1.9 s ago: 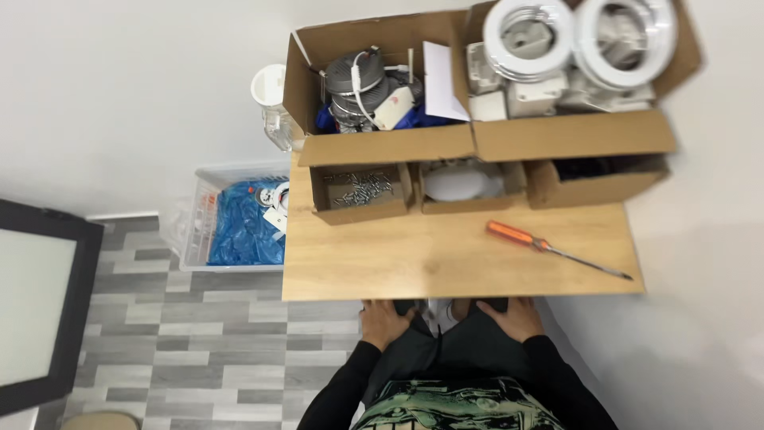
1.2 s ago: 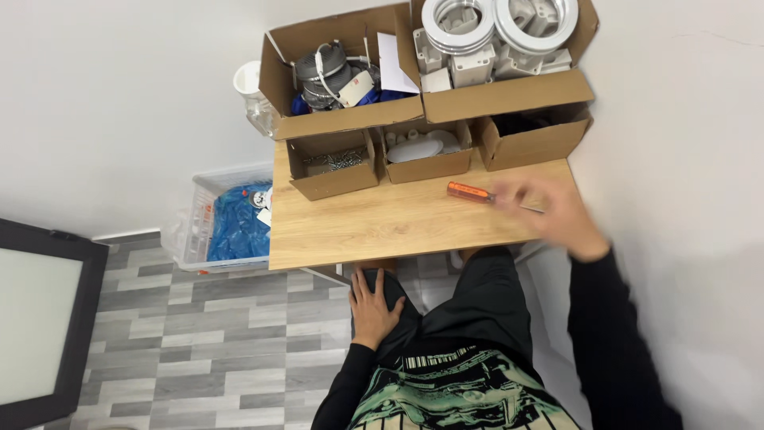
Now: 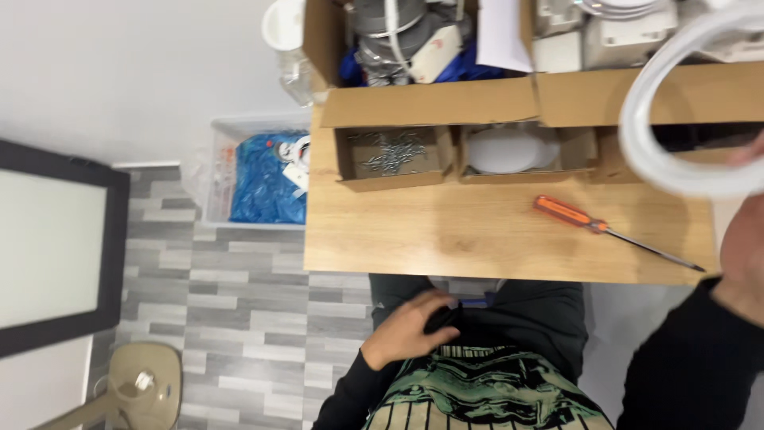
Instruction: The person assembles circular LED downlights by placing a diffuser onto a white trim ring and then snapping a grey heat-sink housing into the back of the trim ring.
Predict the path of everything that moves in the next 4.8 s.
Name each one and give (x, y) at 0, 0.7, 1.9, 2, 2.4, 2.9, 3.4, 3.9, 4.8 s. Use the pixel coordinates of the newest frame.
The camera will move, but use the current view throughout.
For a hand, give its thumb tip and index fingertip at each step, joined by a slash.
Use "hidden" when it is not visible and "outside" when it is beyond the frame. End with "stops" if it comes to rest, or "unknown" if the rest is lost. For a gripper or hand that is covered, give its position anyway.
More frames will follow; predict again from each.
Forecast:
white trim ring: (622, 130) (506, 248) (496, 240) (496, 240) (496, 239) (497, 240) (501, 235) stops
frosted diffuser disc: (506, 149) (506, 149) (492, 152) (490, 152) (492, 144) (512, 138) (505, 241) (498, 237) (501, 236)
left hand: (456, 330)/(454, 299) (512, 294)/(480, 267) (507, 289)/(470, 263) (506, 287)/(471, 262) (507, 287)/(469, 262) (507, 288)/(469, 259) (504, 277)/(466, 239) (501, 275)/(468, 237) (494, 271)/(470, 235)

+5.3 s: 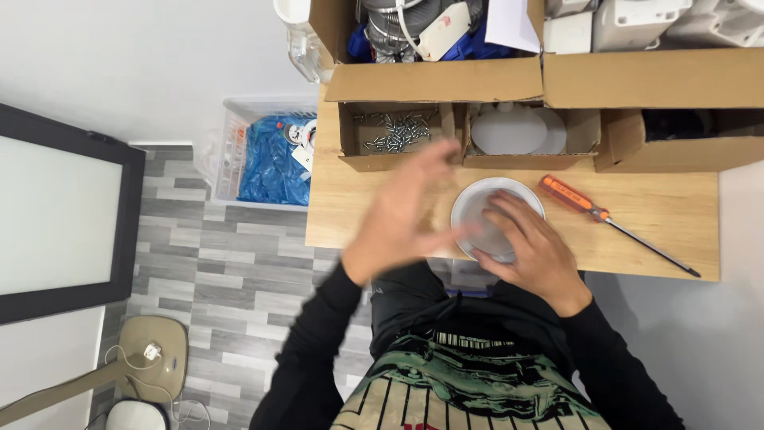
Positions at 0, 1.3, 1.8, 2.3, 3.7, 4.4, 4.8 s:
grey heat-sink housing: hidden hidden (431, 227) (491, 222) stops
right hand: (475, 249)/(483, 213) (474, 249)/(490, 219) (556, 259)/(539, 228) (523, 232)/(535, 199) (517, 234)/(525, 203) stops

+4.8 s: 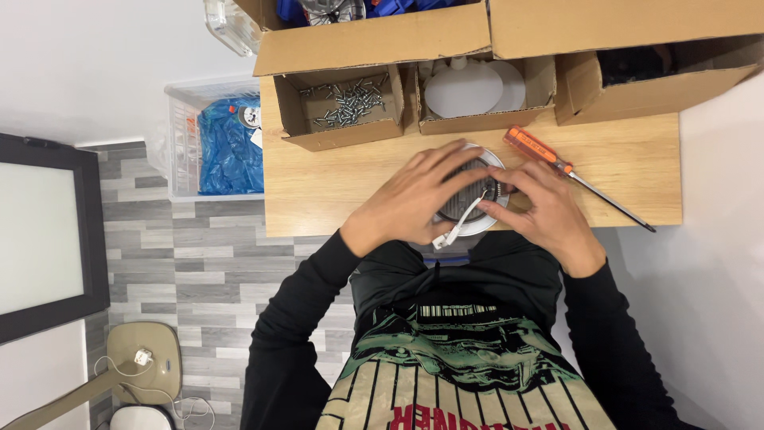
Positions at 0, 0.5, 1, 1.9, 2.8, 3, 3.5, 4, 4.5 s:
white trim ring: (463, 190) (466, 190) (465, 189) (505, 242) (502, 228) (497, 225) (424, 233) (338, 233) (108, 191)
grey heat-sink housing: (462, 190) (465, 195) (465, 193) (482, 246) (483, 233) (481, 228) (398, 237) (311, 240) hidden
left hand: (450, 226)/(486, 170) (477, 227)/(499, 168) (484, 224)/(496, 173) (490, 291)/(500, 200) (501, 268)/(473, 176) (489, 280)/(463, 185) (344, 264)/(378, 250) (325, 274)/(291, 232) (83, 232)/(83, 207)
right hand: (480, 205)/(488, 174) (486, 204)/(498, 171) (510, 188)/(510, 173) (496, 307)/(531, 179) (520, 259)/(487, 155) (543, 241)/(480, 151) (456, 235)/(403, 166) (353, 239)/(339, 179) (426, 220)/(429, 172)

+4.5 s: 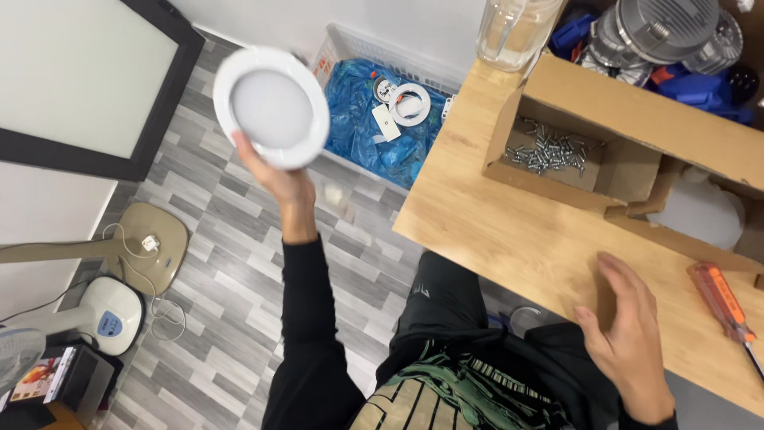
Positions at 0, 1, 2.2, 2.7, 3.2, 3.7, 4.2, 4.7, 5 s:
white trim ring: (272, 107) (356, 87) (409, 111) stops
frosted diffuser disc: (272, 109) (356, 87) (409, 111) stops
white trim ring: hidden hidden outside outside outside outside outside outside (648, 314)
grey heat-sink housing: (666, 19) (666, 19) (672, 10) outside (704, 180) (533, 252) (530, 245) stops
left hand: (240, 137)/(243, 111) (355, 97)/(363, 102) (706, 45)/outside (718, 28)/outside (688, 235)/(724, 109) (538, 288)/(509, 235) (529, 286)/(500, 221) (515, 317)/(497, 243) (600, 394)/(607, 362)
right hand: (575, 307)/(598, 261) (563, 301)/(580, 274) (561, 295)/(586, 285) (560, 296)/(584, 284) (722, 309)/(740, 293) outside outside outside (671, 339)/(692, 302)

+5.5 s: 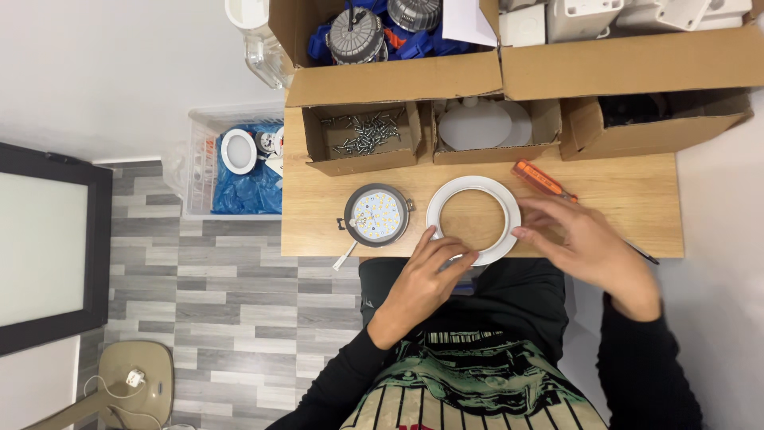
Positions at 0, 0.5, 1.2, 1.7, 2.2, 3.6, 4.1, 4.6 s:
frosted diffuser disc: (474, 125) (475, 126) (465, 125) (496, 133) (506, 209) (474, 221) stops
left hand: (469, 264)/(475, 255) (469, 265)/(476, 256) (470, 265)/(476, 256) (465, 264)/(476, 256) (474, 275)/(462, 250) (463, 265)/(446, 255) stops
right hand: (519, 231)/(517, 200) (461, 170)/(487, 135) (467, 119)/(477, 133) (519, 127)/(522, 123) (538, 197)/(542, 180) (488, 216)/(494, 195) (466, 237)/(461, 227) (465, 235)/(461, 225)

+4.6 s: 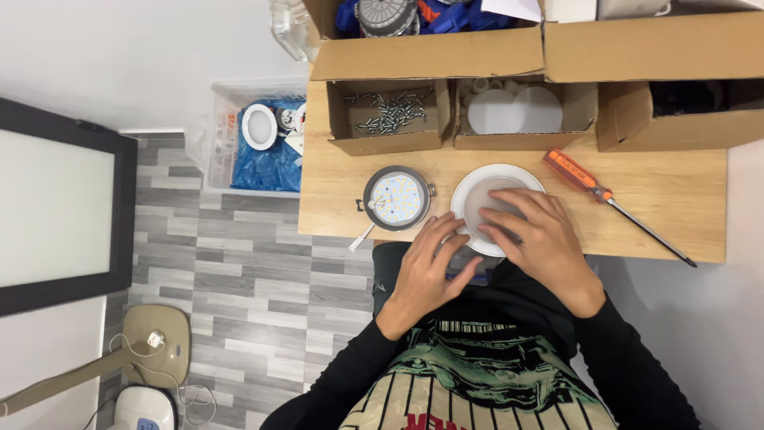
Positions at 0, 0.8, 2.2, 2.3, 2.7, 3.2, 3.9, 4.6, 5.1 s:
white trim ring: (498, 210) (504, 216) (504, 216) (504, 216) (503, 214) (501, 213) (500, 211) (503, 211) (532, 234)
grey heat-sink housing: (396, 198) (409, 209) (508, 212) (506, 213) (504, 210) (501, 211) (500, 209) (505, 213) (519, 229)
left hand: (482, 259)/(469, 242) (427, 242)/(386, 188) (487, 229)/(482, 184) (489, 234)/(481, 184) (490, 233)/(484, 187) (486, 232)/(484, 188) (486, 229)/(474, 195) (524, 242)/(540, 177) (540, 265)/(547, 196)
right hand: (487, 226)/(484, 215) (502, 229)/(504, 208) (527, 210)/(532, 176) (524, 209)/(528, 178) (520, 208)/(523, 183) (518, 214)/(522, 186) (517, 214)/(523, 187) (512, 214)/(527, 191) (549, 271)/(569, 190)

